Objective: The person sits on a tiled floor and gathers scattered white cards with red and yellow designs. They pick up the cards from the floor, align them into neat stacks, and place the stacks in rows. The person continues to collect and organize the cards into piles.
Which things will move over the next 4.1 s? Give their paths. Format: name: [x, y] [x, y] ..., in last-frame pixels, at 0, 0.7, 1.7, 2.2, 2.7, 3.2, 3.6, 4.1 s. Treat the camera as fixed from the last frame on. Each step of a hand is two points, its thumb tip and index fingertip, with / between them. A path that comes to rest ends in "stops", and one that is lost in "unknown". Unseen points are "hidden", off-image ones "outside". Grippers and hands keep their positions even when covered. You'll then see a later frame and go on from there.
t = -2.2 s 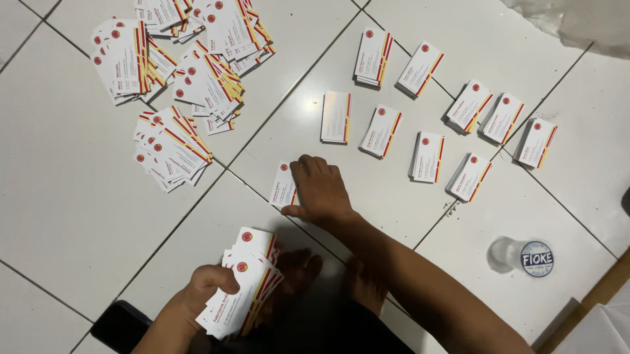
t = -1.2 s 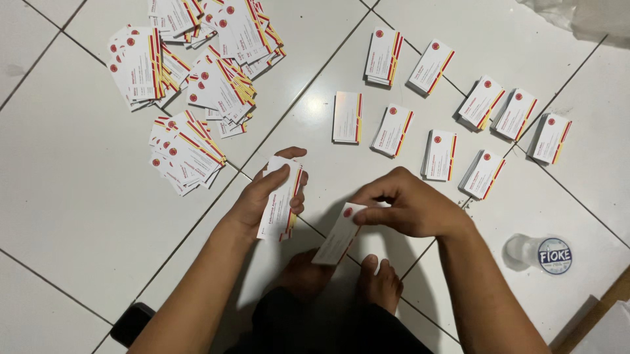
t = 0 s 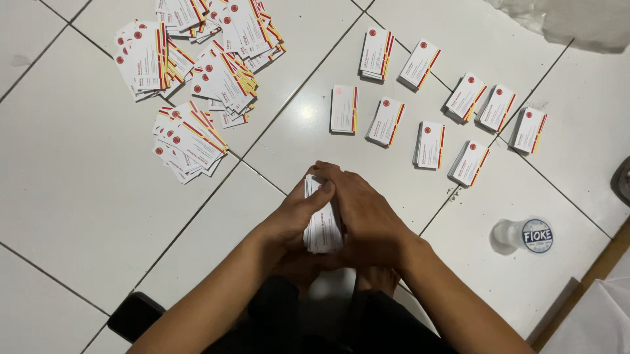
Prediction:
stack of white business cards: [322, 216] [345, 201] [339, 211] [359, 204] [360, 170] [469, 159] [506, 175] [503, 171]
left hand: [337, 197]/[345, 181] [351, 224]/[355, 163] [350, 225]/[359, 173] [362, 197]/[382, 162] [388, 184]/[371, 177] [415, 149]/[392, 106] [354, 148]/[345, 119] [211, 141]/[197, 136]
right hand: [316, 270]/[318, 182] [336, 247]/[353, 166] [333, 257]/[342, 221] [358, 242]/[363, 213] [360, 222]/[370, 212] [451, 186]/[467, 187] [489, 194]/[499, 196] [482, 189]/[496, 189]

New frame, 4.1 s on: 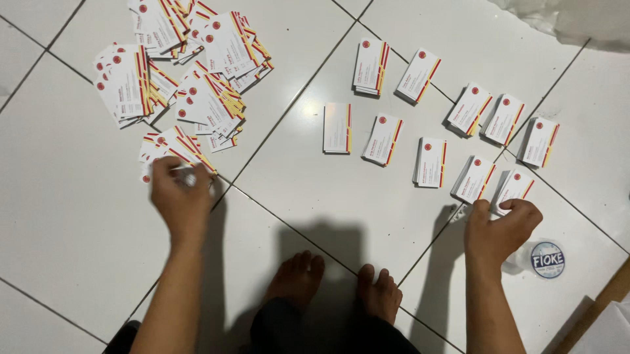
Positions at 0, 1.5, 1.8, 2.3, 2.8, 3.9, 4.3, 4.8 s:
stack of white business cards: [175, 155] [170, 175] [221, 205] [307, 214] [323, 224] [304, 209] [316, 217] [319, 224]
left hand: [198, 174]/[183, 169] [193, 180]/[173, 183] [247, 227]/[229, 214] [321, 236]/[320, 212] [328, 233]/[346, 221] [302, 214]/[311, 173] [267, 165]/[305, 155] [266, 170]/[326, 169]
right hand: [490, 212]/[505, 213] [329, 218]/[335, 211] [281, 243]/[298, 202] [325, 234]/[321, 220] [331, 225]/[348, 208] [311, 273]/[326, 213] [306, 277]/[325, 231] [303, 278]/[327, 238]

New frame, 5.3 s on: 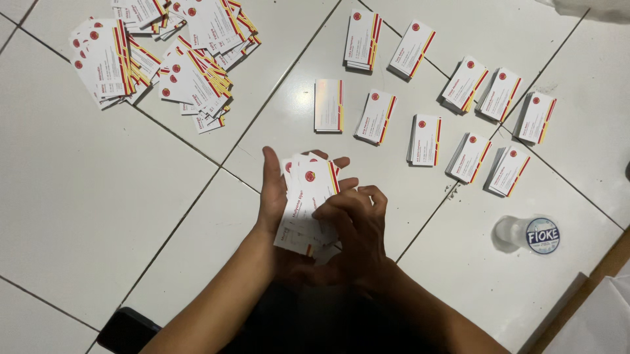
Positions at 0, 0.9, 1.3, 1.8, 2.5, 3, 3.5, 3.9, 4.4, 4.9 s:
stack of white business cards: [309, 203] [328, 200] [315, 215] [337, 211] [331, 215] [330, 229] [344, 215] [333, 225] stops
left hand: [264, 156]/[325, 158] [327, 189]/[337, 148] [323, 177]/[332, 178] [338, 218]/[363, 182] [341, 225]/[349, 218] [333, 184]/[325, 205] [340, 234]/[361, 217] [347, 196]/[357, 202] [339, 203]/[336, 208] [331, 223]/[365, 206]
right hand: [294, 260]/[317, 226] [351, 245]/[350, 225] [311, 262]/[327, 214] [339, 261]/[345, 183] [325, 247]/[338, 213] [329, 277]/[338, 230] [326, 265]/[350, 214] [335, 265]/[327, 213] [339, 272]/[335, 232] [339, 274]/[343, 227]

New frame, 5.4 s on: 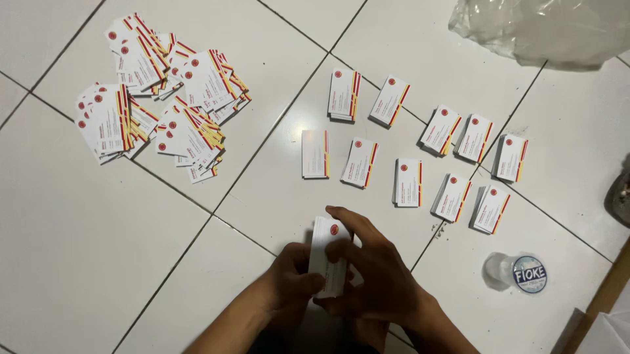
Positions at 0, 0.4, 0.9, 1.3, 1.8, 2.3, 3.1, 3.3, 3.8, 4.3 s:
stack of white business cards: [330, 258] [341, 248] [340, 252] [343, 227] [303, 97] [306, 91] stops
stack of white business cards: [215, 84] [215, 84] [215, 84] [215, 84] [215, 84] [215, 84] [201, 76] [198, 73] [211, 77] [237, 61]
left hand: [328, 289]/[348, 279] [326, 290]/[353, 280] [335, 283]/[341, 275] [333, 243]/[342, 225] [299, 103]/[294, 100] [288, 92]/[272, 76] [203, 127]/[192, 103] [204, 130]/[195, 104] [209, 135]/[201, 100] [214, 152]/[193, 116]
right hand: [324, 307]/[334, 266] [339, 296]/[350, 256] [331, 287]/[348, 258] [339, 260]/[343, 230] [344, 211]/[358, 174] [353, 172]/[352, 149] [199, 96]/[227, 96] [197, 96]/[224, 94] [207, 100]/[224, 101] [238, 84]/[249, 89]

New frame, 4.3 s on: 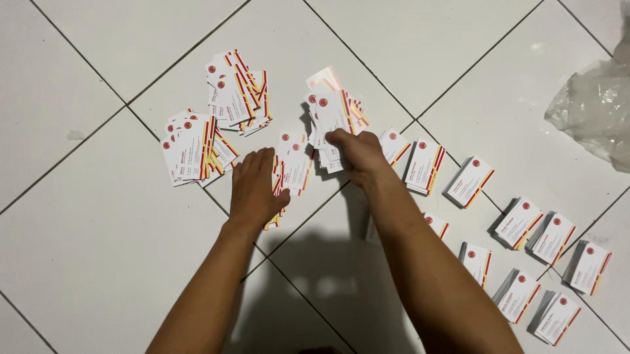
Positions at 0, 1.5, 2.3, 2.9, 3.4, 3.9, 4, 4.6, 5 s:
stack of white business cards: [335, 120] [446, 283] [454, 295] [451, 302] [458, 309] [424, 290] [413, 289] [395, 297] outside
few white business cards: [295, 162] [339, 180] [345, 186] [344, 190] [339, 203] [369, 291] [379, 307] hidden hidden
left hand: [285, 197]/[273, 157] [328, 211]/[316, 177] [336, 215]/[320, 187] [329, 213]/[324, 191] [325, 222]/[319, 199] [386, 297]/[379, 257] [398, 314]/[398, 269] [425, 336]/[440, 305] outside/[359, 332]
right hand: [331, 144]/[339, 149] [440, 318]/[428, 294] [445, 326]/[445, 326] [436, 327]/[438, 323] [439, 333]/[446, 336] [422, 321]/[419, 317] [414, 320]/[409, 311] [394, 335]/[423, 281] outside/[338, 350]

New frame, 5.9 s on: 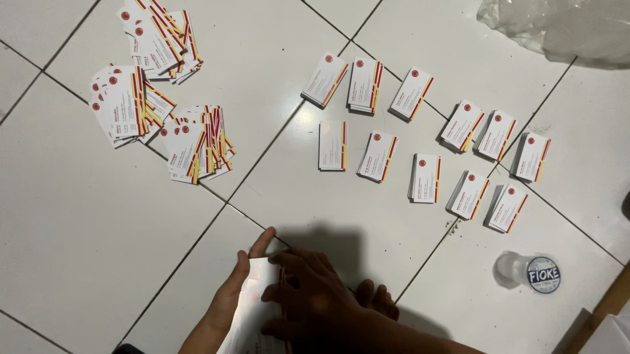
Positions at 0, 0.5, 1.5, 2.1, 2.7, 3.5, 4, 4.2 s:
stack of white business cards: [258, 307] [256, 316] [295, 263] [313, 271] [334, 254] [328, 270] stops
left hand: [241, 253]/[274, 233] [264, 293]/[271, 293] [290, 214]/[305, 230] [333, 274]/[335, 210] [329, 293]/[341, 257] [334, 278]/[338, 249] [331, 244]/[324, 212] [340, 241]/[322, 193]
right hand: [264, 333]/[269, 304] [277, 334]/[283, 299] [283, 307]/[301, 267] [318, 319]/[301, 236] [331, 308]/[332, 216] [331, 316]/[324, 233] [308, 312]/[311, 241] [312, 311]/[318, 255]

